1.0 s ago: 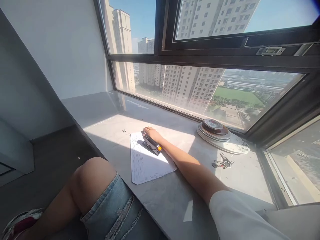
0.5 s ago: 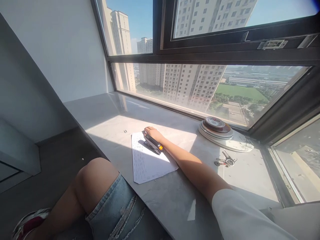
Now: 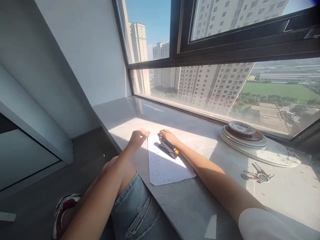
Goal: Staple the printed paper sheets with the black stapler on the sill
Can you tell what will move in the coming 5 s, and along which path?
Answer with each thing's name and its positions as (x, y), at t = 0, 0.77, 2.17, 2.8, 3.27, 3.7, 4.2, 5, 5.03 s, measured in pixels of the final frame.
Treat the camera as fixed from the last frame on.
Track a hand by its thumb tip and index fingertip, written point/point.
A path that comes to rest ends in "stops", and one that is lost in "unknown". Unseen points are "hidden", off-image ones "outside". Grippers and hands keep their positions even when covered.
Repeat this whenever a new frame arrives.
black stapler with orange button: (169, 147) (167, 148) (166, 143) (162, 139) (158, 136) (154, 140) (154, 138) (160, 141) (160, 141)
left hand: (150, 132)/(147, 140) (159, 154)/(156, 145) (159, 156)/(157, 143) (158, 152)/(154, 137) (149, 138)/(148, 135) (149, 137)/(150, 138) (148, 137)/(148, 139) (147, 132)/(146, 136) (147, 132)/(147, 136)
right hand: (161, 137)/(160, 137) (163, 152)/(164, 144) (176, 144)/(165, 139) unknown

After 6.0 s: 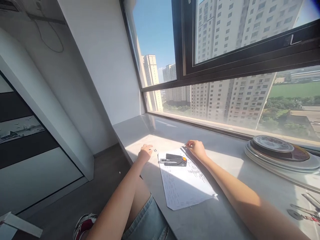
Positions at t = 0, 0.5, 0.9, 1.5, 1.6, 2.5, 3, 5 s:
black stapler with orange button: (175, 160) (175, 160) (175, 160) (175, 160) (175, 160) (180, 159) (183, 160) (189, 160)
right hand: (188, 145)/(186, 146) (191, 146)/(187, 147) (189, 146)/(186, 148) (181, 148)/(179, 150) (180, 148)/(179, 150) (179, 154)/(178, 154) (179, 154)/(177, 155) (189, 147)/(183, 145)

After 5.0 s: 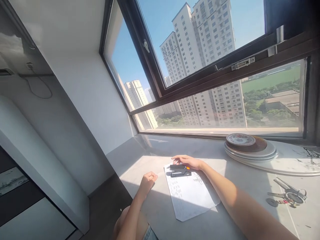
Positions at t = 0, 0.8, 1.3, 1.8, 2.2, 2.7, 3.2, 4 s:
black stapler with orange button: (181, 171) (181, 171) (181, 171) (181, 171) (181, 171) (181, 171) (171, 176) (184, 164)
left hand: (157, 176)/(154, 180) (138, 171)/(136, 177) (144, 173)/(141, 179) (156, 182)/(158, 183) (157, 177)/(159, 170) (154, 178)/(154, 174) (156, 179)/(158, 172) unknown
right hand: (178, 161)/(173, 160) (162, 174)/(156, 174) (163, 177)/(155, 175) unknown

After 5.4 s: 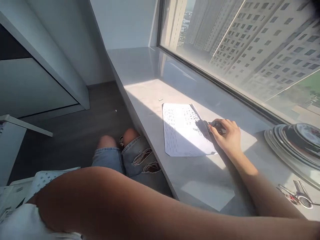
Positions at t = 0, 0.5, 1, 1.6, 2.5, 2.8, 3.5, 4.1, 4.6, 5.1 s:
black stapler with orange button: (216, 129) (215, 127) (218, 125) (220, 123) (221, 121) (219, 123) (218, 125) stops
printed white paper sheets: (185, 131) (185, 131) (185, 131) (180, 128) (179, 122) (178, 119) (181, 118) stops
right hand: (209, 127)/(212, 125) (209, 126)/(211, 126) (210, 125)/(211, 126) (216, 122)/(213, 126) (219, 121)/(212, 127) (220, 121)/(213, 128) (219, 121)/(210, 127) (216, 121)/(209, 128) stops

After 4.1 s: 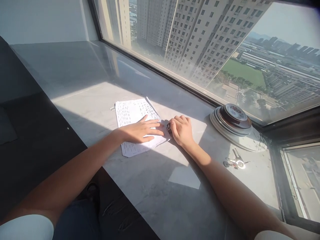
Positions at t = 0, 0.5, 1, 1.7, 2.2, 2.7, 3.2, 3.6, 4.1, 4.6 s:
black stapler with orange button: (171, 127) (171, 128) (170, 128) (170, 128) (169, 129) (176, 123) (176, 126) (179, 119) (153, 127) (153, 135)
left hand: (153, 138)/(164, 137) (154, 138)/(164, 136) (155, 138)/(164, 135) (154, 138)/(164, 135) (154, 138)/(163, 136) (153, 132)/(158, 128) (145, 120)/(150, 115) (152, 131)/(157, 125) (131, 128)/(138, 127) (129, 124)/(134, 125)
right hand: (172, 120)/(169, 128) (172, 120)/(169, 126) (171, 120)/(169, 128) (171, 120)/(168, 127) (169, 123)/(168, 127) (166, 125)/(167, 127) (171, 123)/(171, 120) (178, 119)/(180, 119) (154, 128)/(157, 129) (160, 131)/(153, 129)

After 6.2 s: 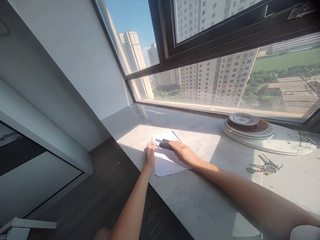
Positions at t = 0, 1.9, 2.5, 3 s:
left hand: (155, 145)/(154, 142) (163, 152)/(163, 151) (155, 147)/(158, 150) (146, 144)/(143, 139)
right hand: (174, 150)/(166, 146) (170, 153)/(167, 156) (184, 140)/(182, 134) (185, 141)/(183, 140)

